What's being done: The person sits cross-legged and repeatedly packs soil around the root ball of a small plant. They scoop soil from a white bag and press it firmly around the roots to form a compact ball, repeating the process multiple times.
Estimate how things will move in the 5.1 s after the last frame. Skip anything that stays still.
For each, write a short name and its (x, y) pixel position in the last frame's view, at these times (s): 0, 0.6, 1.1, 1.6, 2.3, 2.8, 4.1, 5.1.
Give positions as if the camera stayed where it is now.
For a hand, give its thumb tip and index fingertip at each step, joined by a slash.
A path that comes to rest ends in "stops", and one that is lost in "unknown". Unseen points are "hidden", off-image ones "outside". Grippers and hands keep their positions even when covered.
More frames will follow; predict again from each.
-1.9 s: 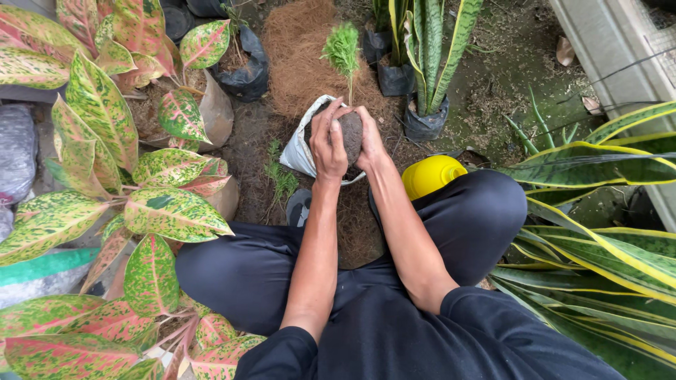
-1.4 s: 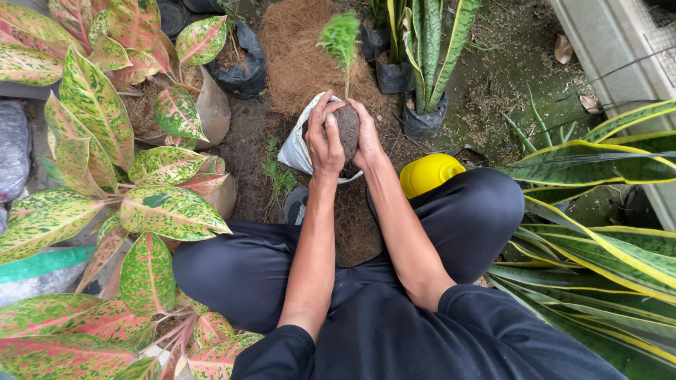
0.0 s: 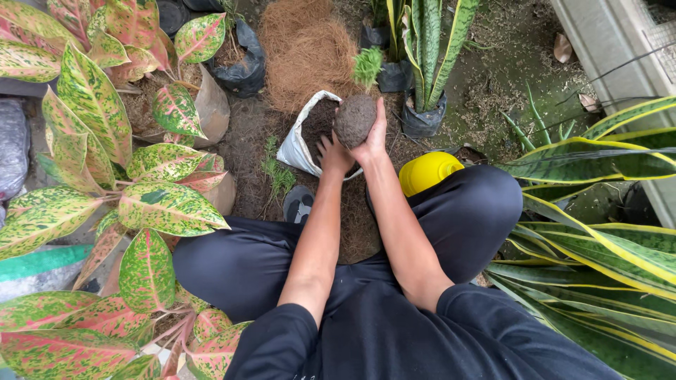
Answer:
small green plant with soil root ball: (355, 118) (358, 126) (353, 125) (365, 130) (357, 130) (349, 131) stops
left hand: (352, 150)/(331, 129) (357, 136)/(343, 119) (340, 125)/(337, 126) (326, 126)/(326, 123) (316, 114)/(332, 118) (309, 113)/(317, 106) (323, 104)/(322, 100) (345, 102)/(333, 97)
right hand: (384, 98)/(351, 96) (375, 98)/(348, 105) (376, 99)/(345, 105) (388, 109)/(362, 110) (380, 108)/(358, 112) (369, 108)/(348, 113) (361, 113)/(342, 118) (356, 113)/(341, 111)

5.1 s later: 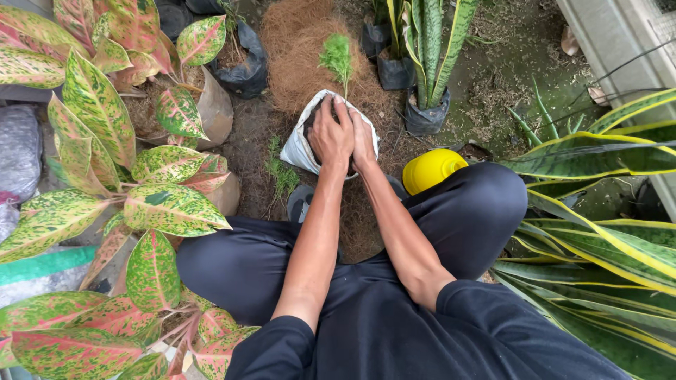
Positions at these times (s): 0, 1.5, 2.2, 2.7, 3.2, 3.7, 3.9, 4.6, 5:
left hand: (340, 101)/(329, 95) (336, 101)/(315, 88) (318, 102)/(306, 95) (318, 97)/(317, 93) (291, 98)/(314, 92) (298, 99)/(322, 97) (298, 99)/(324, 103) (308, 109)/(301, 104) (309, 99)/(320, 97)

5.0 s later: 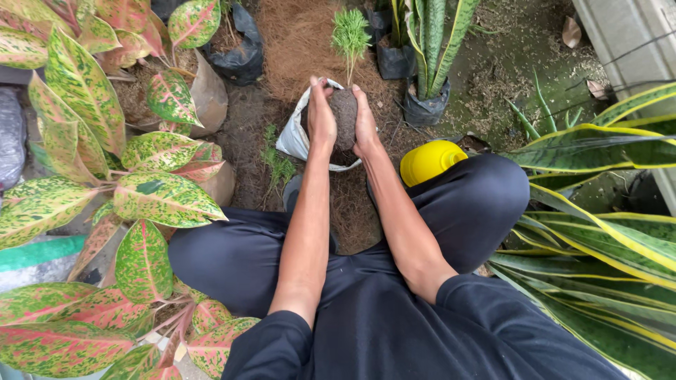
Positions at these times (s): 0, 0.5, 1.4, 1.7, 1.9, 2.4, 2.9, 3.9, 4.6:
small green plant with soil root ball: (342, 116) (345, 117) (347, 110) (353, 106) (351, 105) (349, 113) (326, 104) (352, 109) (337, 111)
left hand: (311, 83)/(322, 82) (302, 81)/(316, 73) (307, 94)/(316, 71) (338, 96)/(343, 83) (335, 91)/(344, 81) (354, 95)/(355, 89) (288, 98)/(312, 80) (365, 107)/(365, 95) (301, 101)/(321, 87)
right hand: (358, 87)/(338, 94) (361, 90)/(339, 95) (368, 84)/(343, 89) (365, 83)/(345, 90) (365, 80)/(344, 86) (363, 89)/(352, 87) (366, 71)/(340, 78) (358, 91)/(348, 84) (358, 78)/(332, 85)

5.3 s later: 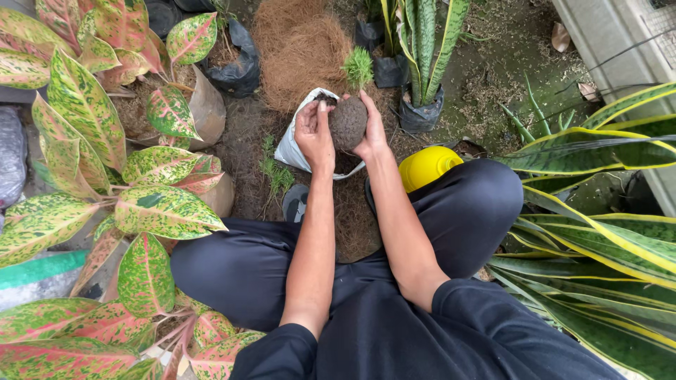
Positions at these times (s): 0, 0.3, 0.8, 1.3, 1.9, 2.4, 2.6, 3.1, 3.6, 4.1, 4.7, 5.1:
small green plant with soil root ball: (349, 121) (349, 122) (350, 117) (353, 118) (350, 118) (350, 127) (351, 118) (336, 117) (340, 120) (325, 122) (330, 126) (331, 128)
left hand: (318, 107)/(318, 102) (342, 116)/(348, 101) (343, 110)/(344, 99) (345, 107)/(343, 102) (320, 103)/(310, 85) (351, 114)/(357, 109) (330, 118)/(336, 89) (316, 108)/(318, 95) (323, 110)/(324, 90) (290, 108)/(324, 100) (298, 108)/(321, 106) (298, 108)/(324, 101)
right hand: (364, 91)/(347, 96) (355, 95)/(341, 99) (363, 92)/(352, 98) (367, 93)/(354, 95) (365, 93)/(350, 96) (355, 97)/(349, 101) (366, 89)/(346, 98) (366, 85)/(333, 103) (352, 91)/(333, 102) (368, 81)/(332, 91) (388, 96)/(362, 89) (407, 104)/(389, 84)

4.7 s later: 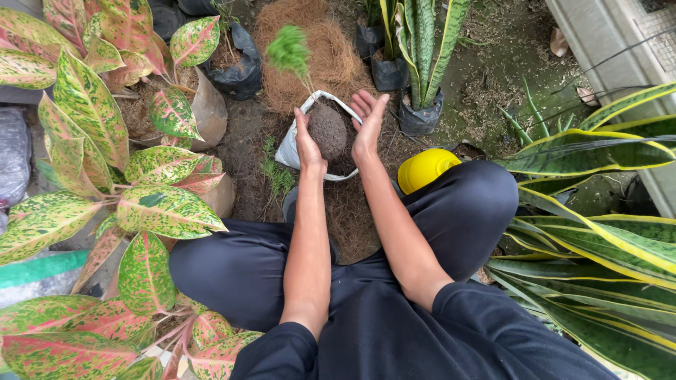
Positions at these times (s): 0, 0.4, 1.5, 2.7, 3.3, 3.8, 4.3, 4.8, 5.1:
small green plant with soil root ball: (326, 131) (328, 132) (337, 131) (354, 126) (351, 124) (351, 125) (365, 122) stops
left hand: (295, 114)/(318, 111) (295, 114)/(320, 106) (286, 121)/(302, 104) (348, 151)/(327, 136) (353, 162)/(331, 135) (356, 162)/(334, 144) (328, 139)/(315, 130) (336, 133)/(326, 116) (353, 153)/(343, 120)
right hand: (383, 101)/(358, 94) (401, 107)/(384, 89) (352, 103)/(329, 111) (377, 105)/(353, 106) (370, 104)/(348, 104) (371, 105)/(347, 106) (387, 104)/(365, 102) stops

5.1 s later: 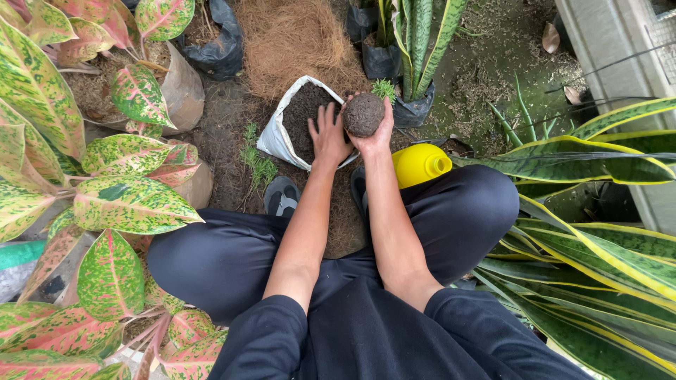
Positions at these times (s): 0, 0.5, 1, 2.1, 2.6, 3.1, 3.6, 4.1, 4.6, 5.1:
left hand: (347, 145)/(340, 108) (349, 142)/(340, 120) (322, 126)/(316, 121) (330, 135)/(322, 114) (338, 164)/(334, 142) (329, 130)/(321, 125) (326, 121)/(317, 121) (320, 123)/(313, 121) (305, 119)/(303, 99) (338, 145)/(314, 121)

